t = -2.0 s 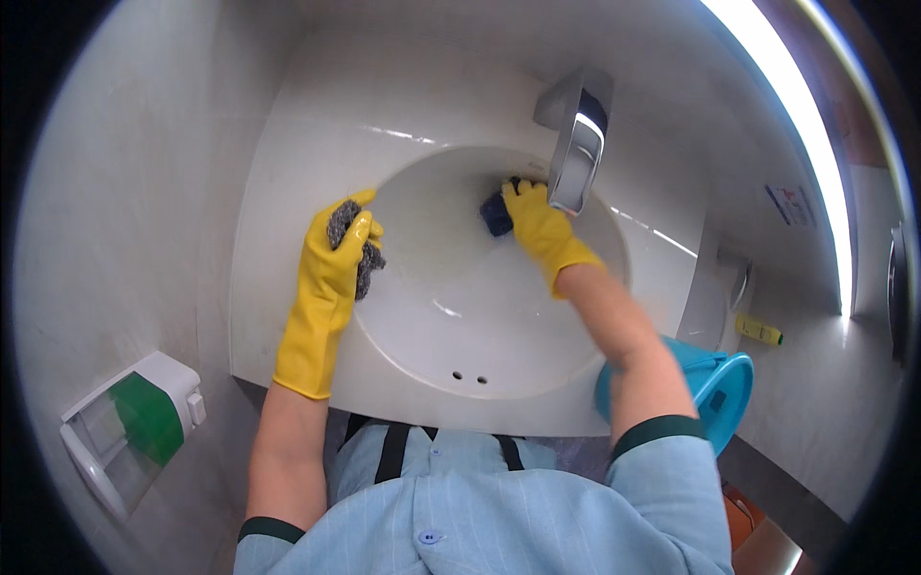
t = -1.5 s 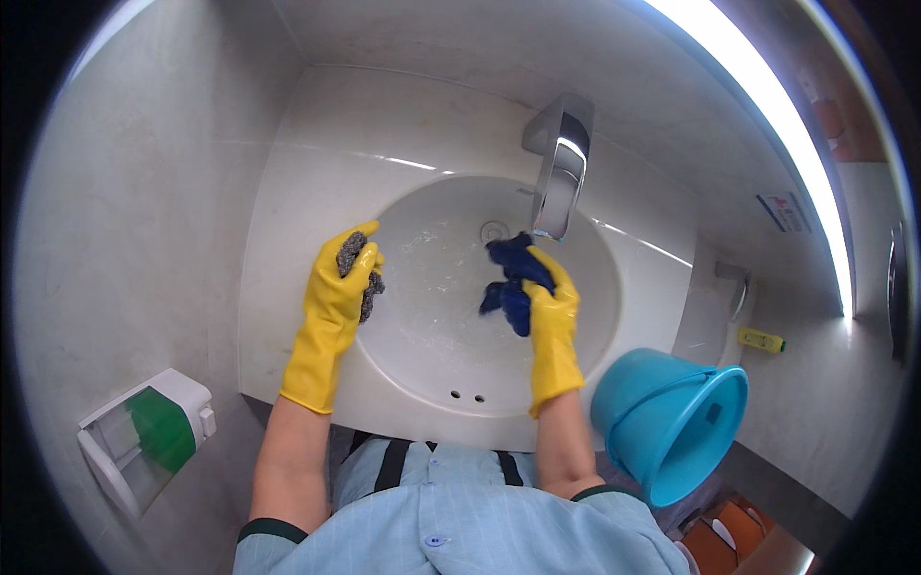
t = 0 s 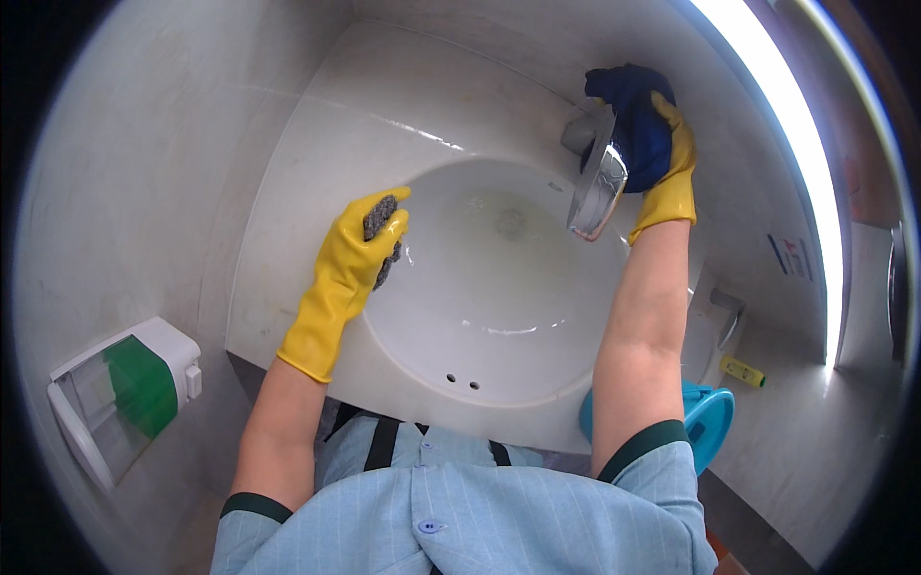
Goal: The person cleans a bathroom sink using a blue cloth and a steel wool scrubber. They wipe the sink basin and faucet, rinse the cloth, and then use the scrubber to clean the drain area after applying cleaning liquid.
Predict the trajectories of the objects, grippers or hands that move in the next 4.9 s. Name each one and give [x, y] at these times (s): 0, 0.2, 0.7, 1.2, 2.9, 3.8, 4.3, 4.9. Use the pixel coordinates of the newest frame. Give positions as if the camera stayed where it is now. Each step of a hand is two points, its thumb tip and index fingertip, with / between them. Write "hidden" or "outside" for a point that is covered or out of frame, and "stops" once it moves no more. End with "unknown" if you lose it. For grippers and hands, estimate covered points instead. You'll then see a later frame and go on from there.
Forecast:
dark blue cloth: [636, 118] [646, 129] [491, 295] [475, 308] stops
metal drain stopper: [509, 224] [509, 224] [509, 224] [506, 224] [501, 217] [658, 223] [644, 189] [644, 189]
right hand: [656, 96]/[635, 84] [670, 132]/[653, 119] [497, 300]/[506, 271] [509, 236]/[511, 221] [500, 223]/[506, 215] [662, 230]/[667, 228] [654, 220]/[657, 208] [530, 344]/[536, 328]

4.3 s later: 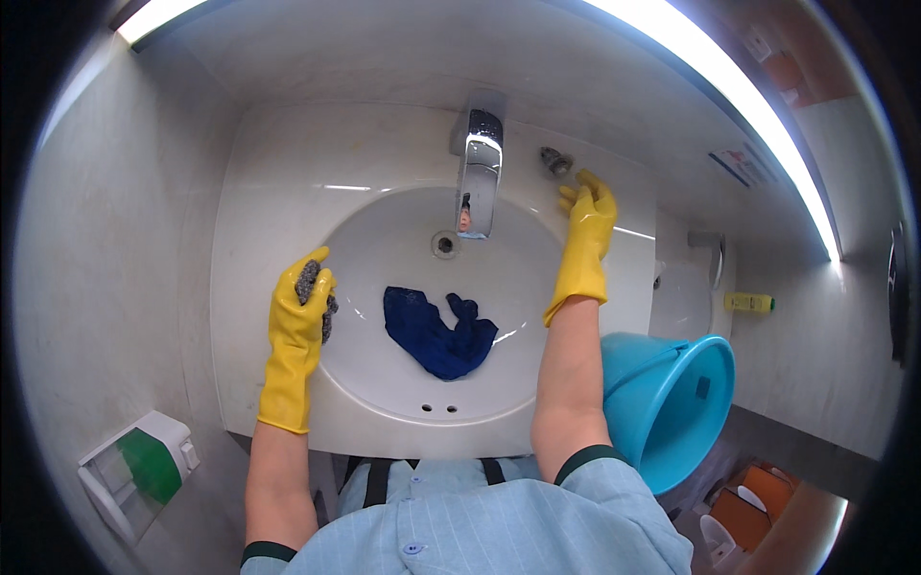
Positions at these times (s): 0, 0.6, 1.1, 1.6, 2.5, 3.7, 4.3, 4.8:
steel wool scrubber: [317, 295] [313, 285] [336, 346] [406, 407] [414, 527] [476, 556] [385, 492] [328, 358]
yellow cleaner bottle with green cap: [748, 303] [748, 303] [748, 303] [748, 303] [744, 298] [588, 496] [475, 415] [452, 327]
left hand: [327, 273]/[326, 254] [322, 264]/[322, 245] [328, 306]/[333, 308] [388, 381]/[391, 376] [389, 532]/[382, 511] [480, 544]/[469, 537] [396, 476]/[383, 439] [341, 349]/[328, 325]
right hand: [582, 187]/[582, 174] [490, 353]/[488, 336] [558, 443]/[557, 430] [649, 452]/[661, 440] [743, 303]/[756, 299] [593, 514]/[583, 500] [477, 437]/[474, 406] [453, 344]/[461, 318]

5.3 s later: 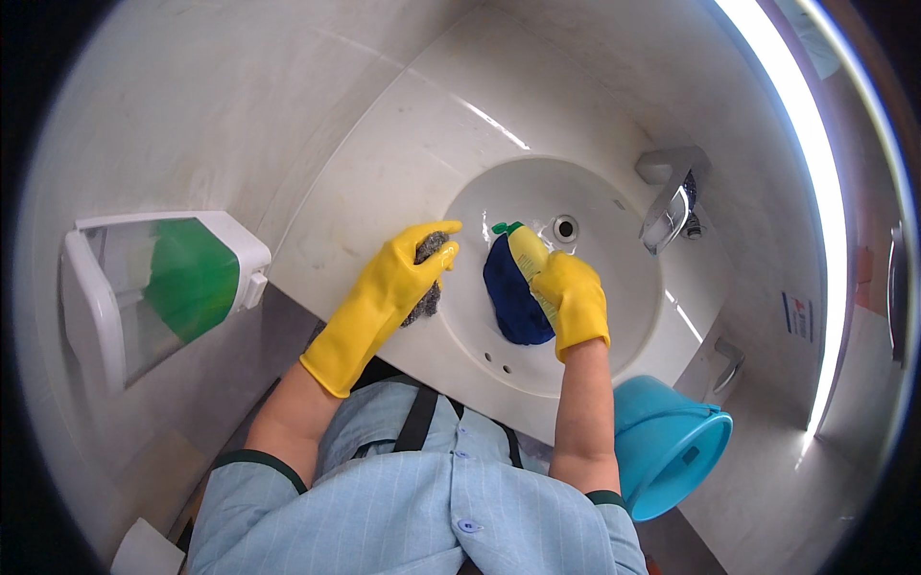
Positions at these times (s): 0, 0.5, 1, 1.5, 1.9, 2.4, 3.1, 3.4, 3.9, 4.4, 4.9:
dark blue cloth: [512, 296] [512, 296] [512, 296] [512, 296] [512, 296] [512, 296] [512, 296] [512, 296] [516, 292] [504, 300] [477, 306]
steel wool scrubber: [427, 273] [430, 275] [426, 277] [418, 272] [415, 271] [415, 273] [465, 251] [459, 269] [463, 274] [490, 282] [486, 278]
yellow cleaner bottle with green cap: [538, 270] [565, 278] [583, 340] [597, 365] [650, 341] [743, 311] stops
left hand: [449, 251]/[457, 231] [453, 252]/[460, 231] [447, 246]/[456, 230] [438, 239]/[446, 223] [433, 238]/[442, 222] [431, 239]/[437, 224] [488, 213]/[492, 202] [481, 231]/[484, 220] [487, 242]/[489, 227] [508, 241]/[511, 236] [498, 252]/[487, 256]
right hand: [538, 284]/[550, 273] [565, 280]/[575, 274] [579, 331]/[589, 330] [592, 343]/[590, 340] [633, 325]/[642, 317] [733, 295]/[744, 311] [700, 292]/[709, 292] [700, 295]/[709, 298] [498, 329]/[522, 295] [471, 329]/[473, 307] [482, 292]/[495, 263]

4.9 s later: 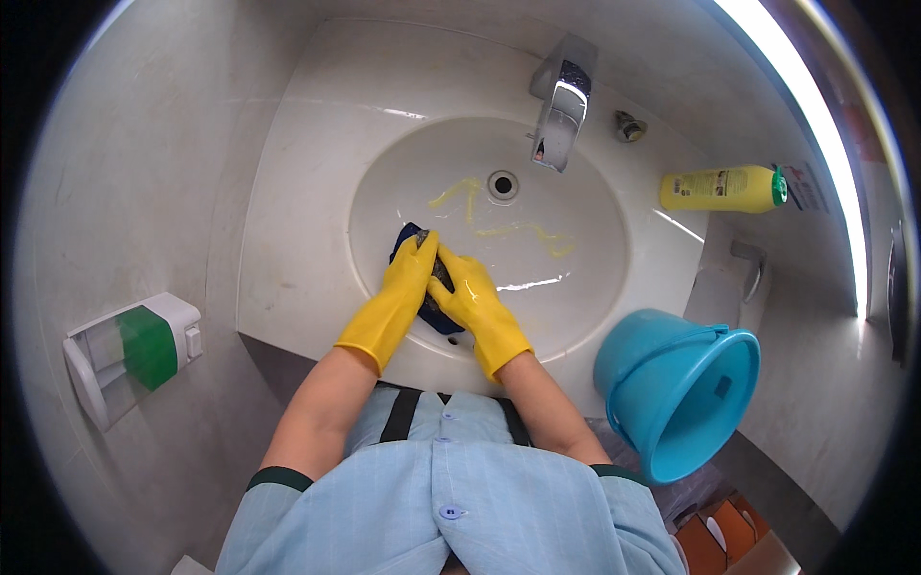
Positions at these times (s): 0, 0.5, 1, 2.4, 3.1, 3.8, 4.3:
dark blue cloth: [432, 295] [456, 292] [457, 294] [426, 274] stops
steel wool scrubber: [436, 264] [536, 239] [515, 227] [498, 178] [499, 183] [524, 183] [509, 177]
left hand: [437, 234]/[436, 242] [464, 253]/[446, 239] [467, 268]/[456, 244] [380, 181]/[370, 139] [376, 185]/[364, 144] unknown
right hand: [433, 279]/[438, 247] [531, 249]/[534, 229] [514, 242]/[524, 227] [495, 195]/[490, 181] [498, 196]/[499, 185] [529, 198]/[517, 181] [514, 191]/[509, 176]

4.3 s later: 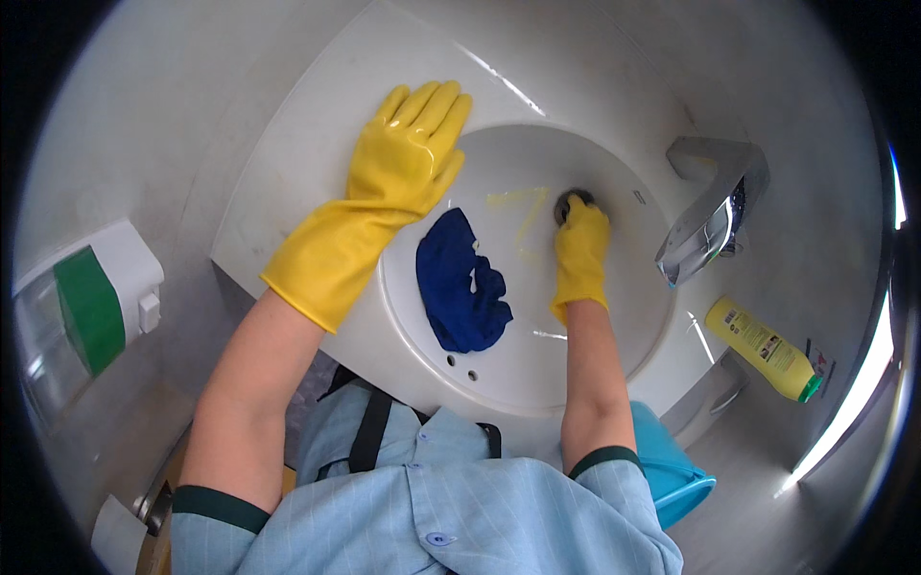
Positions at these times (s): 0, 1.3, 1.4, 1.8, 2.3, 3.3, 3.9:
steel wool scrubber: [574, 204] [545, 232] [556, 217] [564, 210] [579, 215] [561, 206] [566, 236]
right hand: [572, 221]/[573, 202] [553, 226]/[552, 219] [555, 226]/[554, 218] [559, 225]/[558, 218] [578, 231]/[575, 223] [557, 217]/[566, 195] [569, 237]/[575, 217]

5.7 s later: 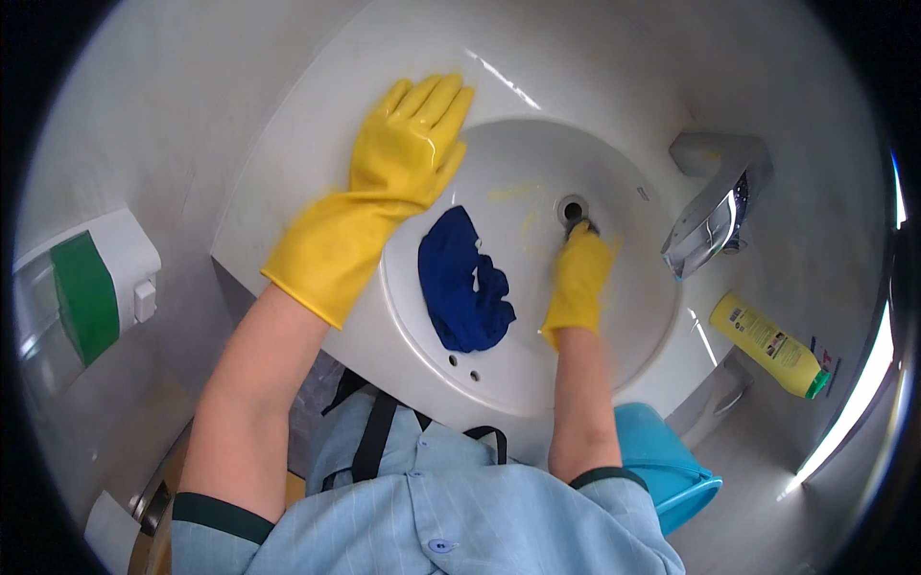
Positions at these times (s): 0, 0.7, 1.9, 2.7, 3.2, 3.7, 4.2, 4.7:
steel wool scrubber: [580, 229] [565, 206] [572, 192] [581, 198] [576, 207] [587, 218] [556, 224] [583, 204]
right hand: [585, 213]/[584, 210] [560, 212]/[564, 196] [563, 213]/[565, 198] [579, 208]/[582, 200] [566, 223]/[571, 216] [580, 221]/[584, 208] [553, 228]/[558, 214] [585, 208]/[585, 202]

